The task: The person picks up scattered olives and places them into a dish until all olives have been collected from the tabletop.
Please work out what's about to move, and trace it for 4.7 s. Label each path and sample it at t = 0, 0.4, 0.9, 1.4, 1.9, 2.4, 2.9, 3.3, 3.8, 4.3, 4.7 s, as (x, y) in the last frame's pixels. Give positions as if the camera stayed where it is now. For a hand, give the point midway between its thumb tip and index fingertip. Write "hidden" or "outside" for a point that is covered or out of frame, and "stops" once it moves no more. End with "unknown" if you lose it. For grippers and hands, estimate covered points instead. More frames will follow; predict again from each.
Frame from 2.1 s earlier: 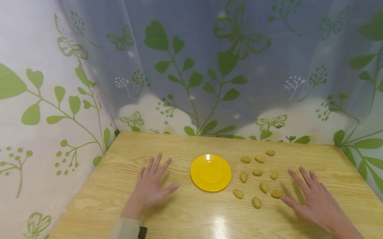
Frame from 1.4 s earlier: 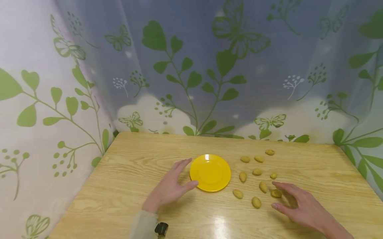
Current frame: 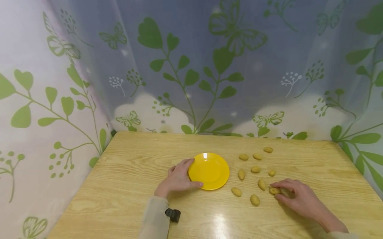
yellow-green olive: (275, 191) (274, 190) (275, 189) (272, 186) (266, 182) (258, 178) (251, 175) (243, 173) (230, 172) (220, 171) (214, 170)
right hand: (268, 187) (268, 187) (269, 186) (268, 182) (261, 179) (253, 175) (246, 172) (239, 171) (228, 170) (217, 169) (211, 168)

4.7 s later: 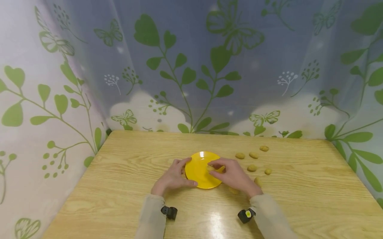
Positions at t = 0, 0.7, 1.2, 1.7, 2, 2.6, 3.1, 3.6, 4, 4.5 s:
yellow-green olive: (211, 169) (205, 170) (203, 173) (204, 175) stops
right hand: (208, 167) (202, 168) (201, 171) (204, 172) (209, 172) (219, 176) (232, 176) (244, 176) (251, 177) (253, 178)

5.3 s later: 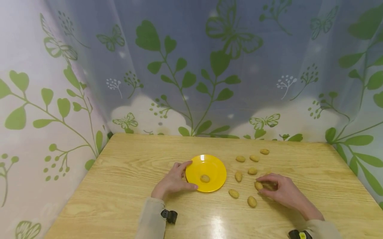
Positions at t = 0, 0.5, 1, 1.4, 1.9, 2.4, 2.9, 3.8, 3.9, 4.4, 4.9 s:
yellow-green olive: (259, 186) (259, 186) (258, 185) (256, 181) (247, 176) (235, 176) (225, 176) (212, 178) (211, 179) (208, 180) (208, 180)
right hand: (253, 183) (253, 183) (253, 181) (252, 177) (244, 174) (232, 174) (222, 174) (209, 176) (208, 177) stops

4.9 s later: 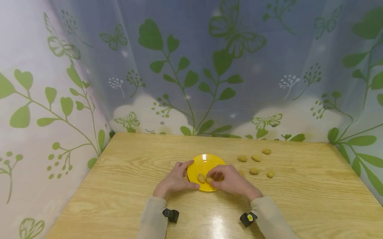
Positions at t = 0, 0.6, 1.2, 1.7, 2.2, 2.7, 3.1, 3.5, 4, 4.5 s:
yellow-green olive: (254, 202) (254, 202) (254, 202) (254, 202) (254, 202) (254, 202) (253, 201) (254, 201) (253, 196) (252, 189)
right hand: (208, 178) (214, 176) (227, 179) (236, 183) (243, 186) (246, 194) (247, 198) (247, 199) (248, 193) (247, 186)

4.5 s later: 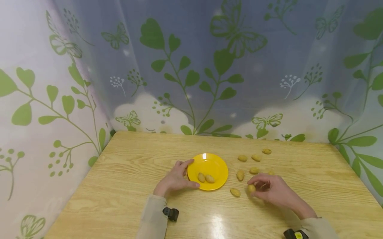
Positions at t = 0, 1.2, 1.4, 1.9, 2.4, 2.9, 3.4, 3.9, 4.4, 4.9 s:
yellow-green olive: (251, 189) (230, 173) (227, 171) (220, 168) (211, 167) (204, 168) (198, 171) stops
right hand: (247, 186) (227, 171) (224, 169) (217, 166) (207, 167) (202, 167) (198, 167) (199, 167) (201, 167) (208, 170)

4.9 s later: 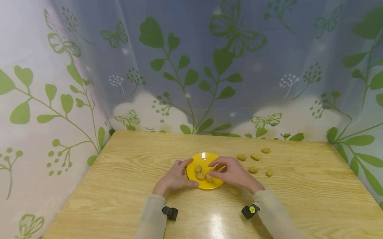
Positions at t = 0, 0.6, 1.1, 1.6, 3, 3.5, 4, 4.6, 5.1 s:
yellow-green olive: (234, 191) (234, 191) (234, 191) (234, 191) (234, 192) (235, 191) (236, 187) (232, 176) (223, 168)
right hand: (208, 169) (217, 173) (224, 180) (229, 185) (230, 189) (232, 189) (234, 184) (230, 174) (221, 166)

